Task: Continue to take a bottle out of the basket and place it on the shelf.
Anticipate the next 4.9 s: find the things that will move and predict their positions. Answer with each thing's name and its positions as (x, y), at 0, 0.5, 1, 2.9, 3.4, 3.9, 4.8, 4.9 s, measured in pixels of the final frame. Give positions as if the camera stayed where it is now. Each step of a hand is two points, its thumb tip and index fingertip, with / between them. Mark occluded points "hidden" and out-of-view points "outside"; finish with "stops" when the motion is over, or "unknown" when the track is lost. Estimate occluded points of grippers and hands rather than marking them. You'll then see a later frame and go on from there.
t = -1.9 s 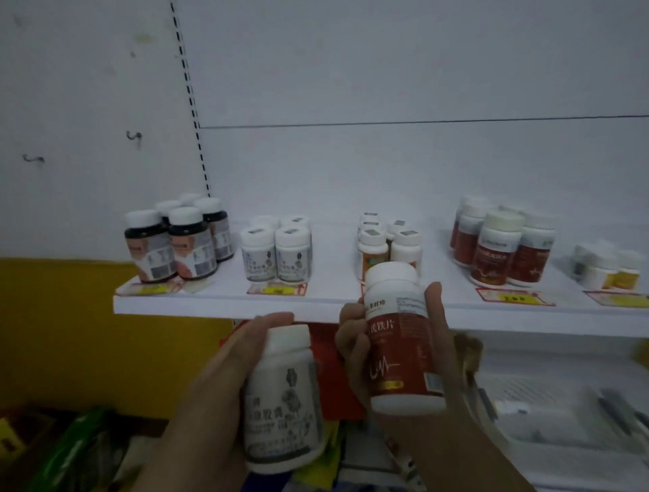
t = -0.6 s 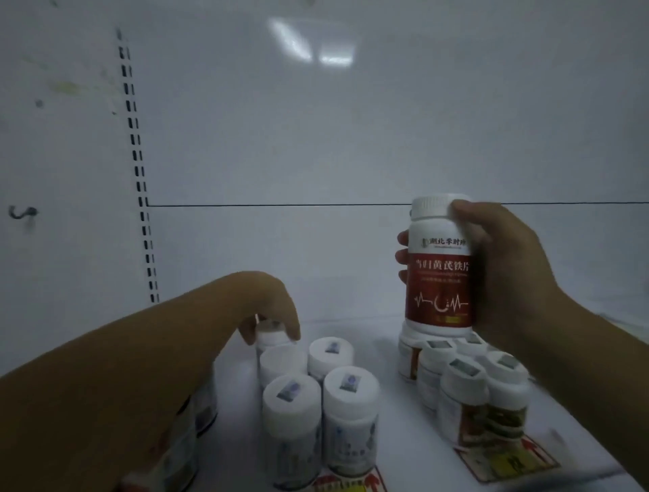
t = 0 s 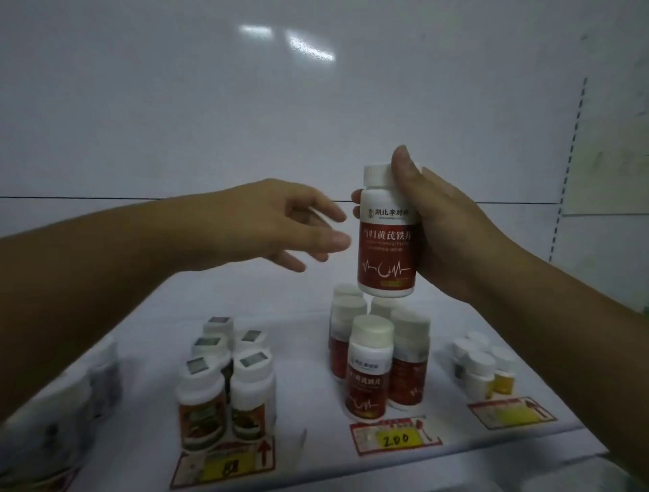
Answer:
white bottle with red label: (387, 231) (388, 233) (385, 289) hidden (373, 308) stops
small white bottle with yellow label: hidden hidden hidden hidden outside outside (440, 306) (433, 311)
small white bottle with yellow label: hidden hidden hidden hidden outside outside (482, 307) (464, 314)
left hand: (355, 249)/(350, 228) (402, 236)/(388, 211) (362, 273)/(359, 270) unknown
right hand: (397, 153)/(363, 175) (381, 200)/(377, 192) (379, 277)/(375, 273) unknown

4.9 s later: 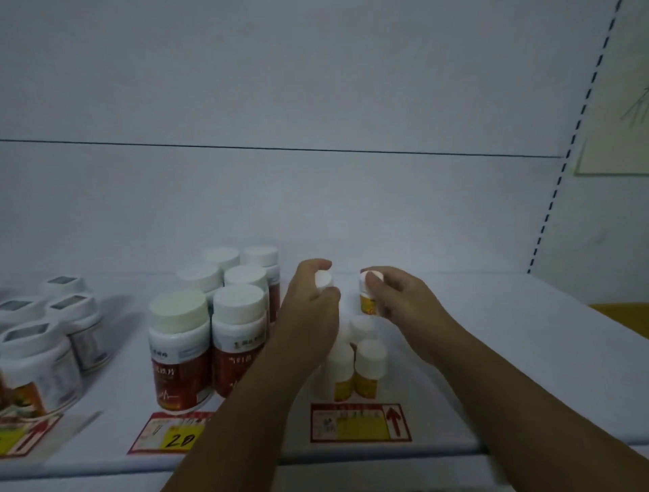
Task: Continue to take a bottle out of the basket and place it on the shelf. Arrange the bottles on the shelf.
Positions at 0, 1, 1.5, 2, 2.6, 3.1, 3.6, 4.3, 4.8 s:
white bottle with red label: (264, 276) (264, 276) (264, 276) (264, 276) (264, 276) (264, 276) (264, 276) (264, 276) (259, 264)
small white bottle with yellow label: (323, 286) (333, 320) stops
small white bottle with yellow label: (371, 292) (356, 320) (364, 320) stops
left hand: (329, 282)/(331, 254) (354, 393)/(332, 290) (366, 387)/(326, 294) (352, 393)/(328, 301) (364, 356)/(344, 298) (164, 321)/(148, 264) (224, 373)/(211, 284) (181, 328)/(210, 284) (163, 281)/(205, 281)
right hand: (369, 271)/(357, 270) (373, 316)/(355, 298) (358, 369)/(374, 293) (339, 365)/(366, 292) (414, 316)/(398, 280) (265, 264)/(279, 257) (262, 291)/(243, 290) (266, 282)/(283, 274) (250, 245)/(256, 260)

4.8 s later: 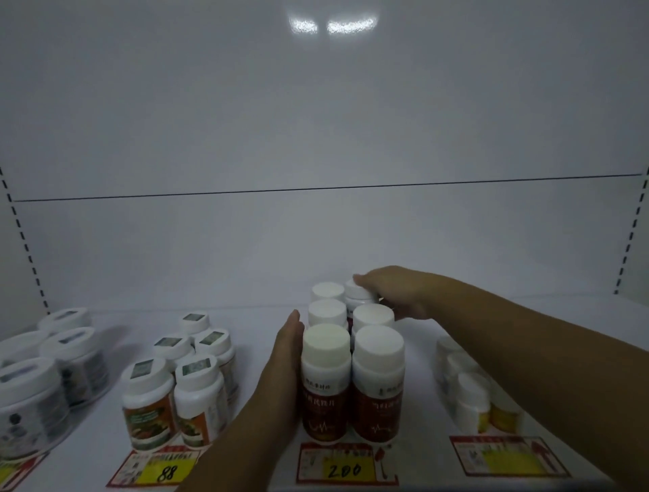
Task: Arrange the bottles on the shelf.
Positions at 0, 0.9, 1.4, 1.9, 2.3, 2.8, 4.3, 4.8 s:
left hand: (302, 315)/(341, 315) (302, 316)/(344, 315) (304, 321)/(342, 322) (312, 324)/(342, 317) (319, 329)/(348, 333) (316, 310)/(348, 307) (189, 388)/(169, 318) (181, 384)/(181, 322)
right hand: (351, 278)/(352, 292) (314, 286)/(322, 297) (305, 294)/(323, 307) (313, 271)/(325, 296) (340, 286)/(347, 307) (352, 261)/(353, 271) (201, 350)/(219, 325) (172, 297)/(187, 283)

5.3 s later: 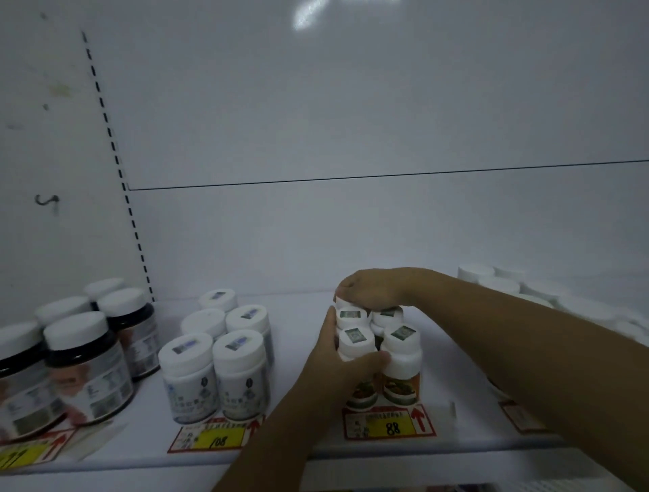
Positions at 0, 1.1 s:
left hand: (390, 352)/(368, 308) (209, 333)/(201, 294)
right hand: (337, 290)/(341, 306) (226, 325)/(223, 305)

